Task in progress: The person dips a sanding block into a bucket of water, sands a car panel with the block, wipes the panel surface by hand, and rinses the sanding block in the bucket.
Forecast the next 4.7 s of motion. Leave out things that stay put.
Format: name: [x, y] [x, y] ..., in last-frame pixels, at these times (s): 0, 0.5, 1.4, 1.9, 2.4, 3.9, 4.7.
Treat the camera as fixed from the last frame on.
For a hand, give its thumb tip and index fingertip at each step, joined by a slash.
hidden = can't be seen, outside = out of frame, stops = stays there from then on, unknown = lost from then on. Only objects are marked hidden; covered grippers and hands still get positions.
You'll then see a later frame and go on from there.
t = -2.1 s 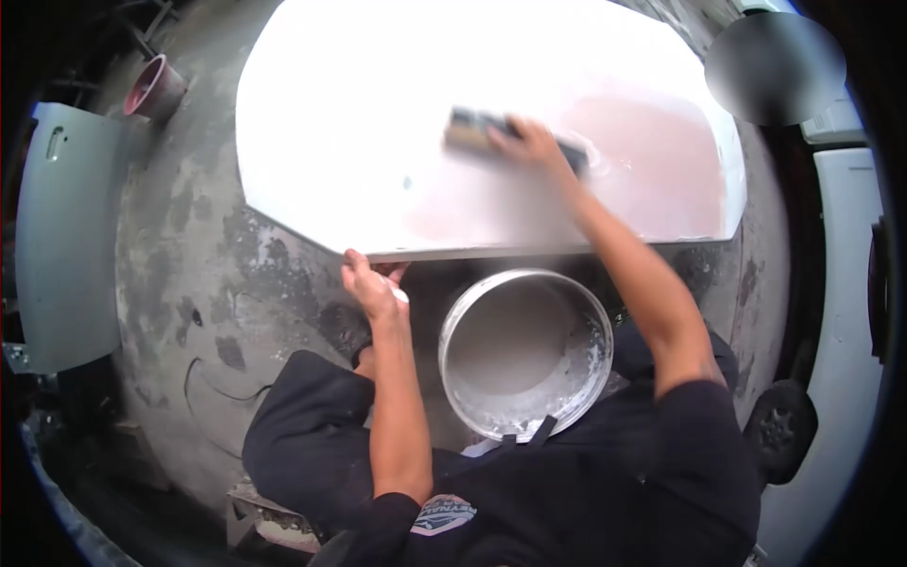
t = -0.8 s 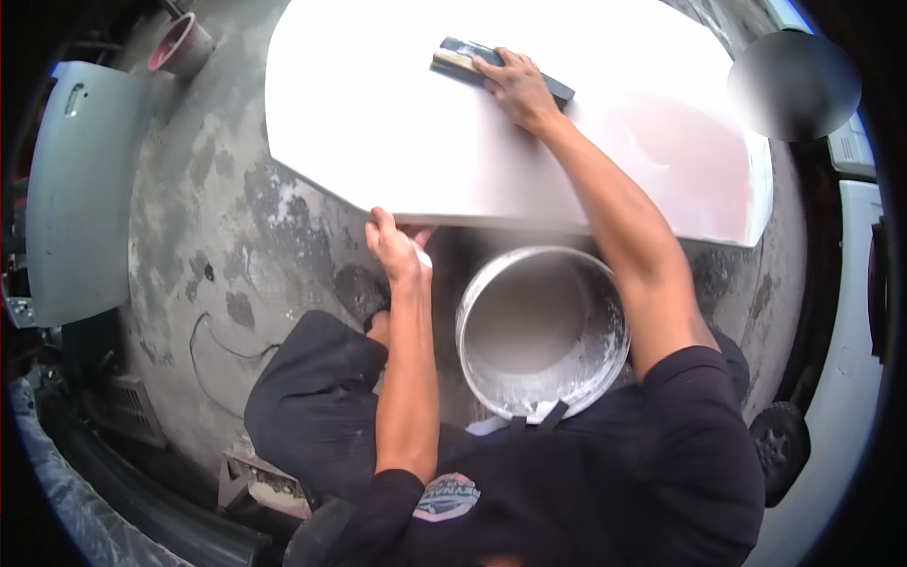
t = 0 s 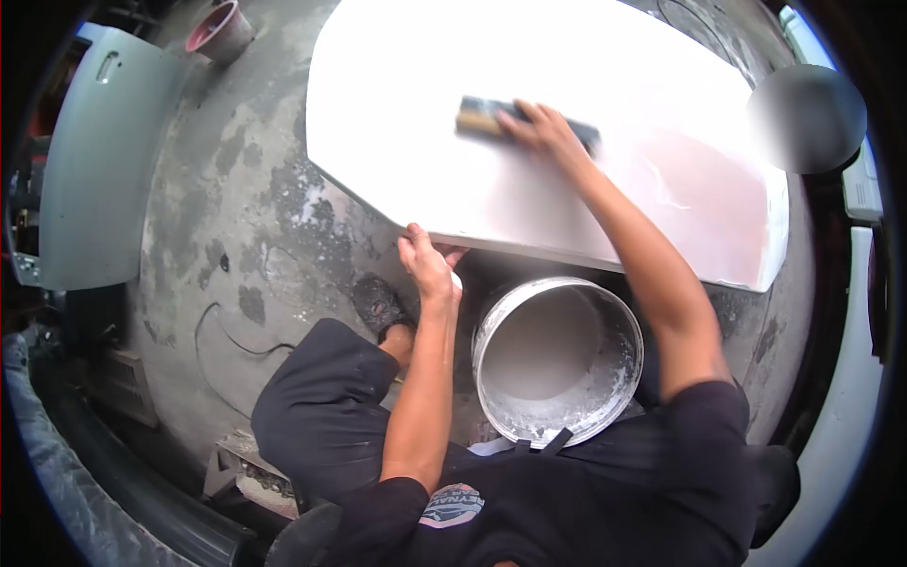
long black sanding block: [527, 126] [500, 104] [508, 115] [545, 105] [562, 96] [511, 78] [542, 179]
right hand: [534, 142]/[501, 112] [499, 113]/[474, 86] [508, 128]/[480, 102] [546, 119]/[521, 93] [564, 111]/[542, 81] [504, 89]/[484, 65] [552, 189]/[519, 170]

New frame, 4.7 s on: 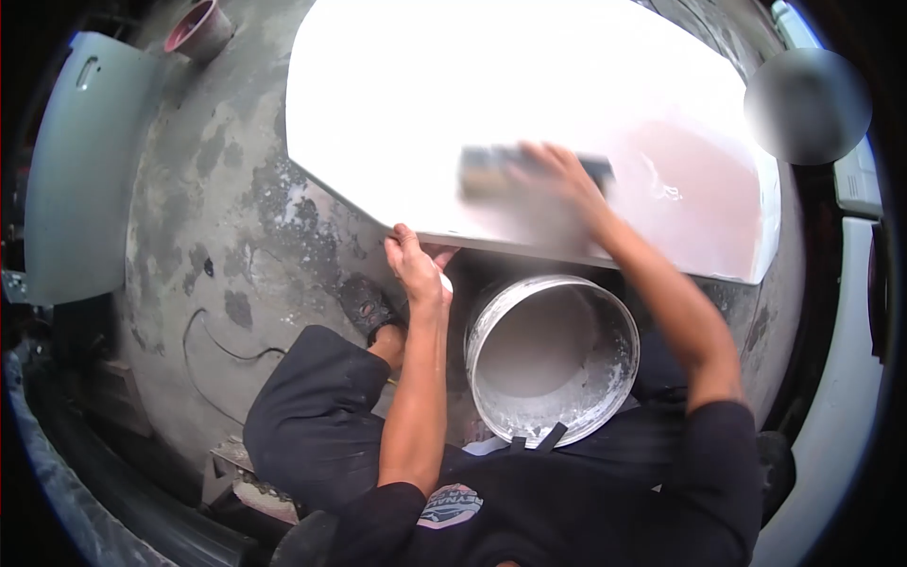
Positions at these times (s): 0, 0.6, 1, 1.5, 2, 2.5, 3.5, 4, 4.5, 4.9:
long black sanding block: [534, 174] [517, 93] [565, 130] [585, 132] [735, 220] [794, 266] [780, 259] [792, 286] [795, 290] [787, 277]
left hand: [398, 223]/[410, 219] [395, 223]/[407, 218] [398, 223]/[409, 217] [397, 220]/[407, 214] [408, 220]/[352, 210] [659, 211]/[643, 166] [664, 187]/[647, 143] [537, 342]/[526, 341] [634, 250]/[627, 251] [606, 257]/[607, 215]
right hand: [544, 185]/[510, 166] [520, 117]/[492, 88] [569, 143]/[543, 118] [588, 149]/[563, 121] [737, 217]/[737, 182] [797, 272]/[803, 239] [785, 266]/[789, 236] [799, 286]/[807, 258] [802, 293]/[809, 264] [794, 281]/[801, 251]

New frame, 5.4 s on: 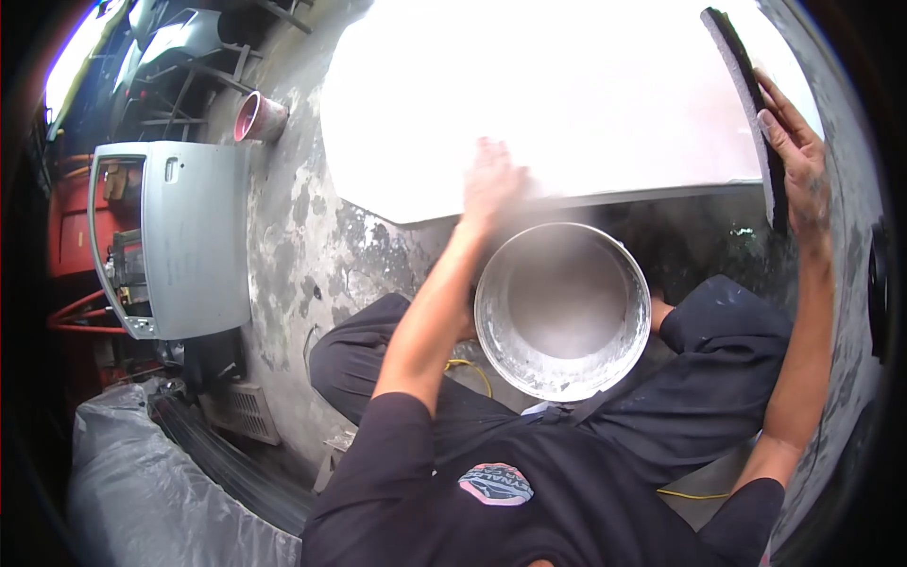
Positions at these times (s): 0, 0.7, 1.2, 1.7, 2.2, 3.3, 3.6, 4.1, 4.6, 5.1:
long black sanding block: [755, 113] [761, 132] [751, 118] [765, 120] [744, 116] [587, 304] [570, 294] [504, 123] [453, 90] [458, 113]
left hand: [526, 171]/[500, 142] [435, 103]/[409, 101] [599, 110]/[578, 78] [479, 61]/[456, 59] [564, 93]/[532, 70] [552, 343]/[555, 331] [522, 273]/[520, 279] [401, 220]/[424, 214] stops
right hand: [764, 114]/[754, 75] [769, 120]/[758, 87] [764, 121]/[753, 83] [778, 123]/[770, 91] [752, 118]/[740, 81] [571, 296]/[579, 289] [572, 308]/[558, 270] [502, 140]/[483, 117] [463, 101]/[441, 91] [466, 121]/[436, 110]

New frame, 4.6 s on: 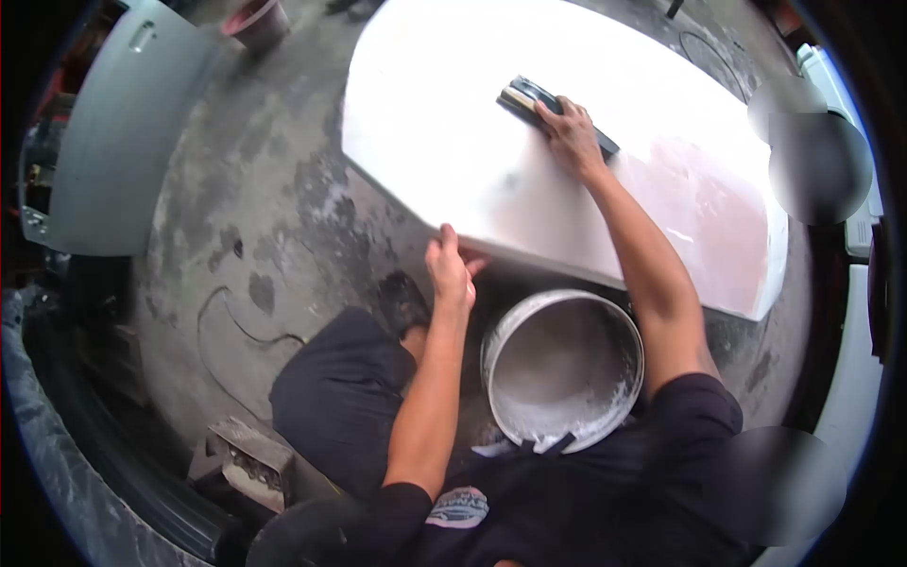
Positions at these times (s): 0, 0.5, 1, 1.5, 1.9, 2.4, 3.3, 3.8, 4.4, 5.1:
long black sanding block: [557, 120] [557, 149] [558, 181] [529, 222] [512, 197] [539, 236] [560, 203] [565, 225] [592, 143] [606, 116]
right hand: [560, 137]/[543, 113] [559, 161]/[538, 132] [560, 192]/[536, 168] [529, 227]/[504, 202] [512, 214]/[486, 188] [542, 252]/[516, 225] [565, 219]/[544, 189] [566, 244]/[546, 215] [593, 158]/[574, 131] [602, 121]/[590, 97]

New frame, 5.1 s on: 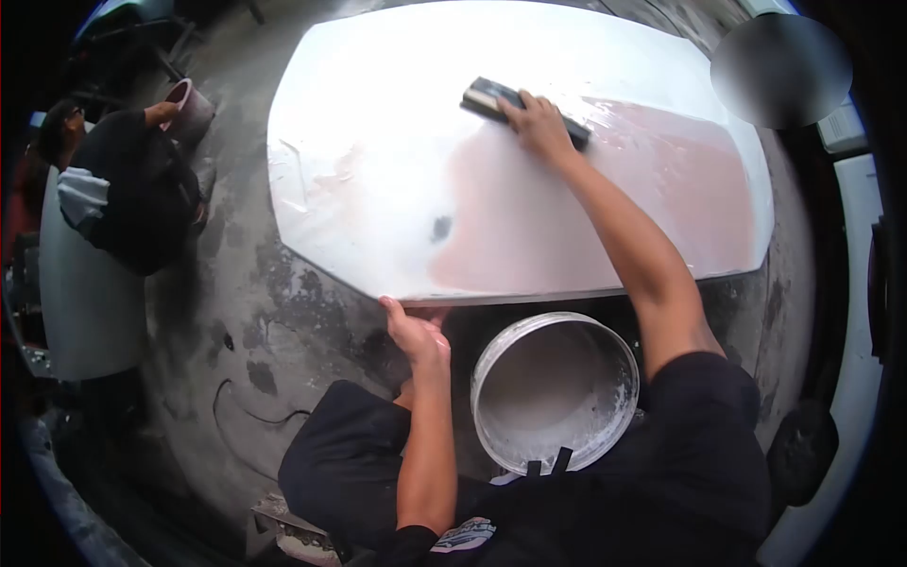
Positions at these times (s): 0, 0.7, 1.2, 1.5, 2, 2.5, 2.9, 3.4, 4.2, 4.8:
long black sanding block: [526, 115] [572, 192] [547, 196] [523, 153] [569, 183] [589, 189] [566, 115] [569, 129] [557, 96] [561, 126]
right hand: [523, 122]/[503, 101] [584, 207]/[553, 188] [559, 206]/[526, 192] [529, 169]/[498, 148] [571, 197]/[545, 176] [594, 201]/[570, 179] [560, 121]/[542, 98] [569, 138]/[547, 115] [552, 99]/[537, 78] [560, 130]/[540, 104]

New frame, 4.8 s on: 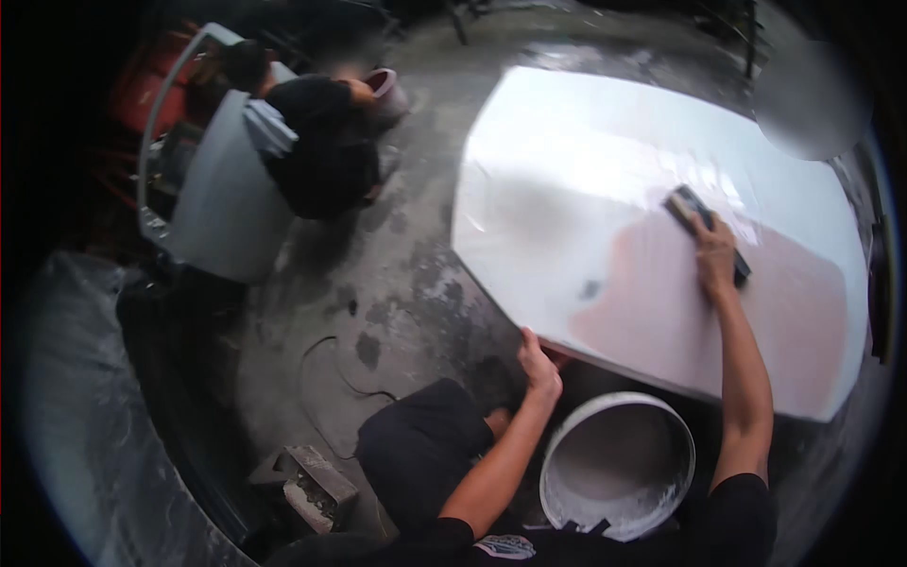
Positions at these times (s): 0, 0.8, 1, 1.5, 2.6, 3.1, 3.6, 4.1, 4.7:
long black sanding block: [707, 235] [690, 239] [673, 267] [643, 281] [616, 320] [598, 273] [656, 239] [702, 235] [711, 221]
right hand: [706, 239]/[696, 211] [689, 248]/[674, 221] [674, 278]/[659, 248] [639, 293]/[621, 268] [615, 330]/[593, 309] [596, 285]/[573, 262] [654, 245]/[635, 222] [699, 241]/[686, 218] [709, 235]/[699, 207]

